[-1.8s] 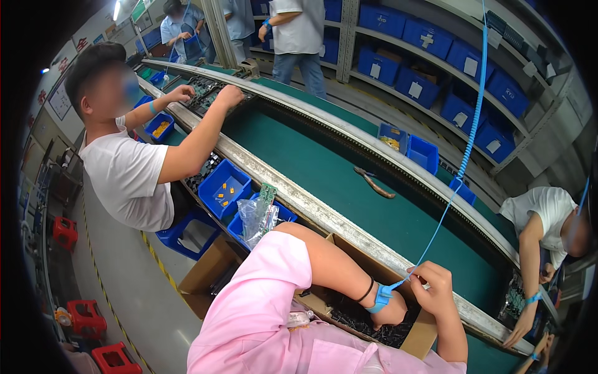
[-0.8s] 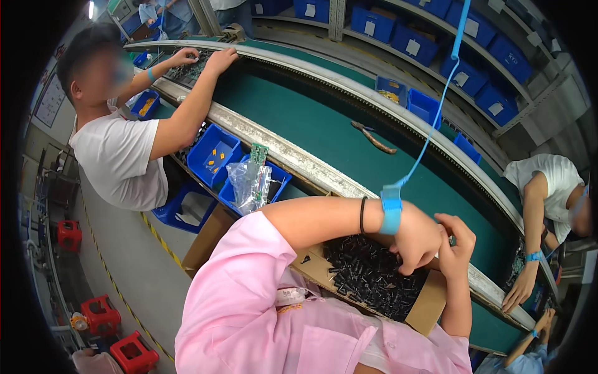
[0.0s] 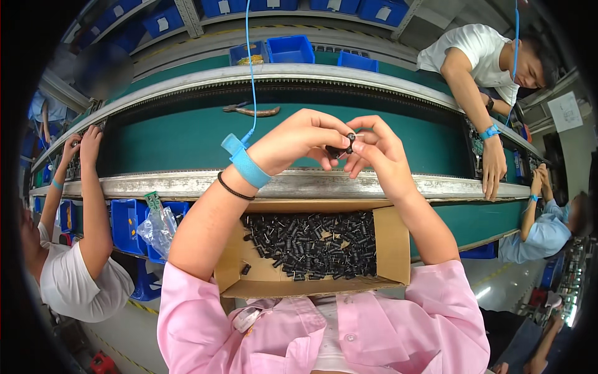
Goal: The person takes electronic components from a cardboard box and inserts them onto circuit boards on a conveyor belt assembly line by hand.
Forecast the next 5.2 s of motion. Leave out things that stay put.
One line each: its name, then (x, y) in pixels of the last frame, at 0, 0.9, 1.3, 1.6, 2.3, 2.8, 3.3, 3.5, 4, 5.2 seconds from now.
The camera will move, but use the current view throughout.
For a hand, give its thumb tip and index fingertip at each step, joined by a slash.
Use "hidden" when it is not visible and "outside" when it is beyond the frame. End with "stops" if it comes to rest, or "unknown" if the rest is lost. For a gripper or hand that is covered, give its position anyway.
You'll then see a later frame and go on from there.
bunch of black capacitors: (338, 150) (335, 144) (334, 134) (331, 133) (352, 155) hidden hidden hidden hidden hidden
black cylindrical capacitor: (350, 138) (351, 136) (364, 131) (364, 130) (369, 136) (363, 132) hidden hidden hidden (338, 179)
left hand: (347, 141)/(358, 142) (339, 129)/(361, 128) (337, 123)/(357, 126) (336, 120)/(350, 126) (357, 145)/(357, 154) (357, 241)/(350, 238) (335, 242)/(335, 235) (331, 245)/(331, 238) (335, 250)/(338, 240) (330, 246)/(332, 240)
right hand: (357, 142)/(348, 129) (359, 140)/(362, 123) (368, 134)/(364, 118) (370, 131)/(364, 120) (373, 131)/(366, 122) (366, 134)/(360, 125) (347, 177)/(339, 170) (348, 183)/(339, 176) (347, 184)/(338, 178) (345, 186)/(335, 179)

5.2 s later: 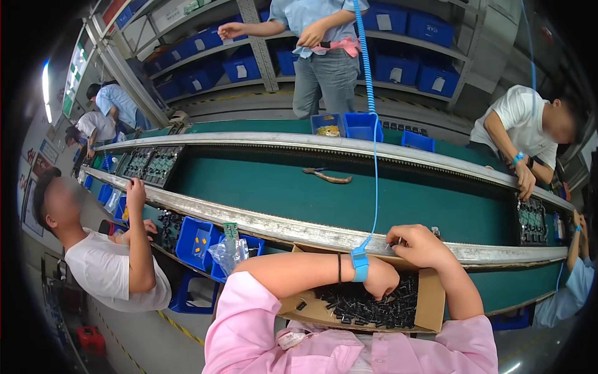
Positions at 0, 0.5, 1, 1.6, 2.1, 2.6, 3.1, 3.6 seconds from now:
left hand: (377, 299)/(380, 295) (378, 299)/(383, 295) (385, 300)/(388, 297) (388, 297)/(386, 292) (397, 295)/(392, 291) (394, 293)/(389, 288) (395, 293)/(393, 288) (392, 295)/(389, 291)
right hand: (399, 249)/(392, 243) (400, 249)/(393, 243) (402, 248)/(395, 243) (405, 246)/(397, 241) (408, 243)/(400, 238) (410, 241)/(402, 235) (408, 241)/(399, 234) (410, 242)/(404, 236)

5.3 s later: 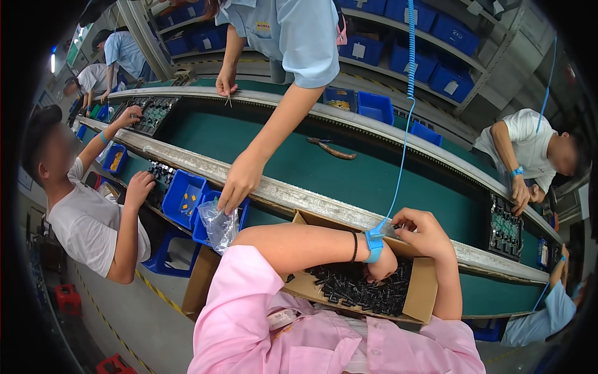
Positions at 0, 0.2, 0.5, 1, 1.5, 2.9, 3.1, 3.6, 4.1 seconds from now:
left hand: (367, 282)/(368, 280) (365, 281)/(368, 280) (362, 281)/(365, 281) (359, 279)/(362, 278) (363, 278)/(365, 278) (409, 250)/(403, 241) (413, 239)/(408, 229) (388, 265)/(391, 255) (399, 263)/(401, 256)

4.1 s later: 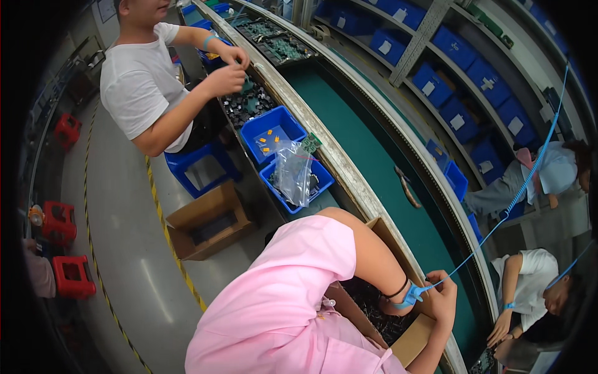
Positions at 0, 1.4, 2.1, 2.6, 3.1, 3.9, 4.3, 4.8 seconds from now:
left hand: (390, 313)/(394, 309) (429, 292)/(425, 291) (406, 315)/(404, 311) (394, 329)/(395, 324) (393, 318)/(394, 314) (390, 311)/(391, 309) stops

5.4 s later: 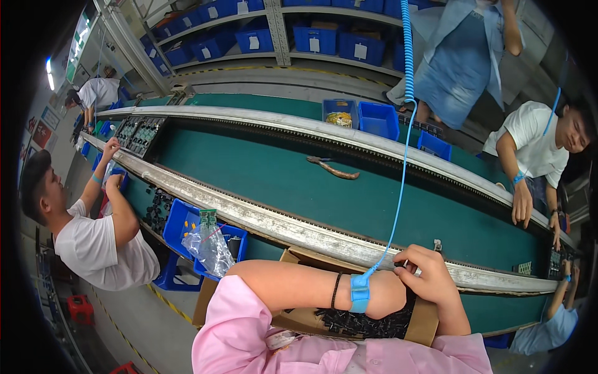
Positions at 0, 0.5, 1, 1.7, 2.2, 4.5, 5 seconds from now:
black cylindrical capacitor: (400, 264) (397, 265) (397, 253) (383, 247) stops
left hand: (384, 304)/(382, 303) (380, 305)/(375, 302) (374, 299)/(371, 296) (371, 296)/(367, 294) (366, 292)/(365, 290) stops
right hand: (403, 273)/(398, 263) (402, 269)/(396, 260) (399, 259)/(391, 253) (391, 251)/(383, 248) (389, 249)/(380, 247) (387, 255)/(380, 252) (386, 254)/(379, 250)

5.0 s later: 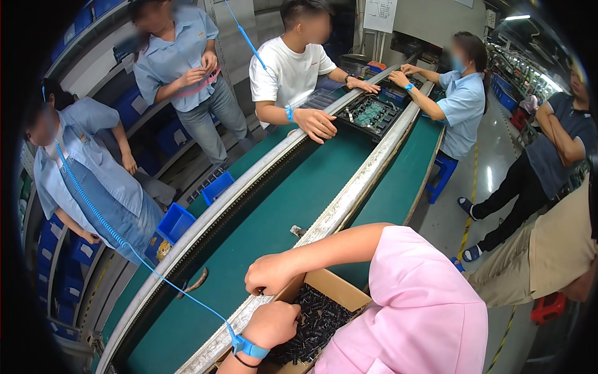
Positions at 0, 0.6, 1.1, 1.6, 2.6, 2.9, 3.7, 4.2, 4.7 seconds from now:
black cylindrical capacitor: (260, 291) (263, 290) (265, 285) (247, 268) hidden hidden hidden hidden outside
right hand: (269, 289)/(264, 293) (271, 289)/(267, 292) (272, 287)/(267, 290) (263, 275)/(237, 269) (412, 307)/(412, 320) (419, 282)/(426, 276) (396, 262)/(398, 217) (375, 285)/(365, 226) unknown

